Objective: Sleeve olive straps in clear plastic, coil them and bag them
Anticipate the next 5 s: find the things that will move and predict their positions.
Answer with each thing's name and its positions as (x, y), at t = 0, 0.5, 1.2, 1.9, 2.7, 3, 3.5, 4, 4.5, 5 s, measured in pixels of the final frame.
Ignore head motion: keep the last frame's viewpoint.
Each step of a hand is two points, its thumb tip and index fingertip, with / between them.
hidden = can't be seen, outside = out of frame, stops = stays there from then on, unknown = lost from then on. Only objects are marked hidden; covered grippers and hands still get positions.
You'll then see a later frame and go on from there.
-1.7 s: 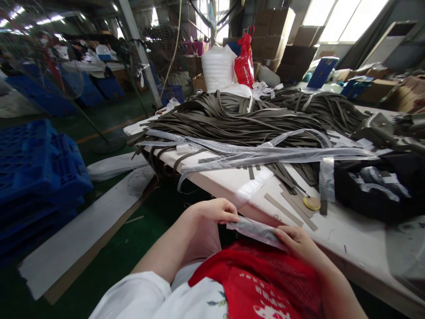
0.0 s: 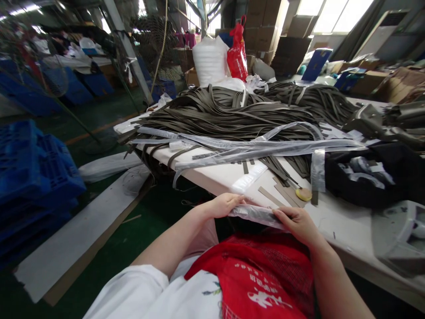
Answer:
olive strap in clear plastic sleeve: (256, 214) (274, 206) (248, 216) (248, 207) (246, 194) (249, 200) (244, 205) (238, 200) (227, 171) (240, 194)
left hand: (246, 197)/(246, 211) (248, 196)/(266, 228) (230, 183)/(237, 203) (241, 186)/(252, 188) (240, 174)/(254, 182) (250, 192)/(251, 195) (245, 189)/(243, 215) (224, 171)/(221, 197) (215, 148)/(231, 154) (242, 180)/(235, 205)
right hand: (274, 212)/(273, 221) (274, 201)/(263, 202) (264, 225)/(271, 235) (242, 225)/(237, 229) (237, 208)/(233, 215) (252, 214)/(245, 225) (248, 206)/(246, 190) (257, 211)/(247, 225) (229, 211)/(223, 202) (251, 197)/(252, 180)

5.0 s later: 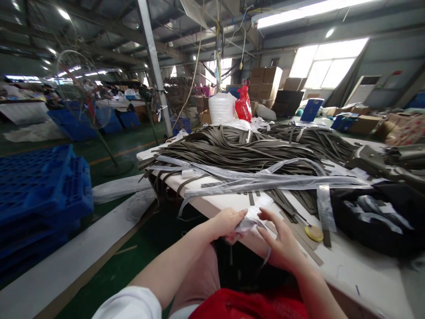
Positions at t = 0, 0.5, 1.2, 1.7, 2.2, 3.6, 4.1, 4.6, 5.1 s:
olive strap in clear plastic sleeve: (247, 225) (235, 207) (241, 220) (249, 238) (233, 195) (256, 238) (255, 249) (261, 304) (253, 306)
left hand: (249, 209)/(242, 236) (226, 187)/(232, 207) (253, 232)/(239, 229) (259, 253)/(238, 254) (225, 181)/(236, 185) (245, 211)/(252, 224) (260, 229)/(261, 232) (266, 275)/(271, 265) (258, 267)/(266, 290)
right hand: (258, 228)/(259, 212) (243, 239)/(237, 244) (275, 227)/(273, 226) (264, 236)/(261, 242) (246, 252)/(242, 255) (258, 239)/(262, 257) (257, 247)/(258, 254) (261, 289)/(257, 290) (288, 243)/(287, 239)

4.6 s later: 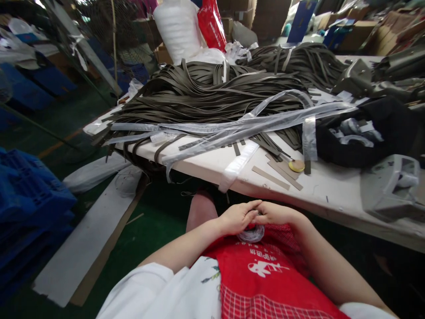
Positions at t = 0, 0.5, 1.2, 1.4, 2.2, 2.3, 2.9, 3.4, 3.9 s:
olive strap in clear plastic sleeve: (251, 232) (245, 234) (242, 232) (242, 232) (244, 231) (244, 230) (247, 236) (249, 236) (249, 233)
brown and white paper strip: (271, 178) (270, 177) (248, 196) (244, 234) (242, 236) (244, 233) (246, 224) (247, 217) (244, 217)
left hand: (255, 212)/(258, 203) (247, 208)/(255, 220) (239, 204)/(247, 218) (243, 205)/(249, 217) (244, 205)/(250, 217) (245, 206)/(250, 217) (250, 217)/(250, 226) (253, 218)/(256, 227) (250, 217)/(247, 217)
right hand: (251, 223)/(248, 223) (272, 182)/(272, 178) (268, 194)/(270, 199) (263, 225)/(273, 231) (250, 228)/(259, 231) (250, 227)/(258, 230) (252, 212)/(255, 217) (246, 211)/(252, 217) (250, 212)/(252, 218)

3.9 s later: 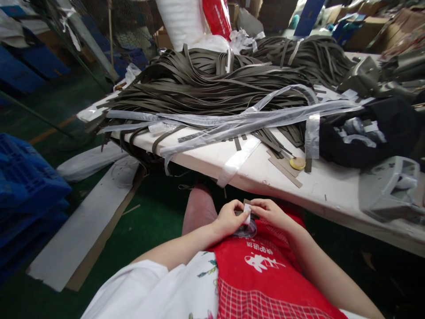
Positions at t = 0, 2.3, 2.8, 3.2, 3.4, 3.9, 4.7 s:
olive strap in clear plastic sleeve: (246, 228) (257, 218) (248, 202) (246, 203) (244, 201) (247, 200) (363, 131)
brown and white paper strip: (247, 213) (265, 221) (256, 202) (252, 200) (248, 199) (253, 202) hidden
left hand: (249, 213)/(245, 213) (264, 216)/(259, 214) (256, 201)/(252, 197) (247, 195)/(248, 196) (249, 196)/(246, 195) (252, 201)/(252, 201) (251, 209)/(253, 198)
right hand: (249, 208)/(251, 213) (378, 215)/(370, 221) (266, 204)/(264, 212) (253, 204)/(259, 215) (253, 208)/(251, 213) (245, 202)/(244, 213) (404, 129)/outside

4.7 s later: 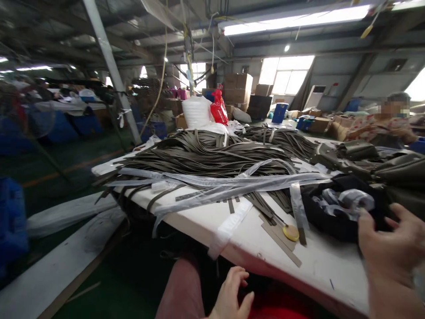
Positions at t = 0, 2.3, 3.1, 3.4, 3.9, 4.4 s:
olive strap in clear plastic sleeve: (236, 189) (244, 277) (220, 311) outside (234, 294) (235, 276)
left hand: (248, 298)/(249, 280) (220, 288)/(210, 300) (229, 303)/outside (239, 308)/outside (225, 300)/outside (214, 267)/(206, 284)

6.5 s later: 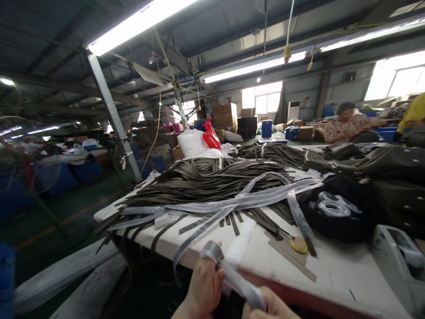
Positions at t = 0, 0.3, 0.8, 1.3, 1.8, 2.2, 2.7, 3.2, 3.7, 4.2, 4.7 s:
olive strap in clear plastic sleeve: (222, 264) (239, 289) (217, 262) (235, 287) (217, 265) (239, 273) (215, 270) (198, 234) (236, 267) (241, 286) (251, 304)
left hand: (224, 270)/(226, 263) (232, 271)/(237, 313) (215, 252)/(222, 250) (227, 263)/(233, 302) (203, 241)/(214, 240) (224, 261)/(226, 298) (206, 243)/(212, 269) (186, 225)/(194, 225) (251, 281)/(240, 283) (235, 255)/(243, 283) (243, 269)/(247, 267)
right hand: (251, 298)/outside (255, 297)/(242, 275) outside (246, 298)/(236, 264) outside (255, 272)/(254, 268) (250, 285)/(250, 300) (241, 301)/(240, 311) (260, 264)/(262, 278) (255, 277)/(260, 304) (253, 307)/(251, 303)

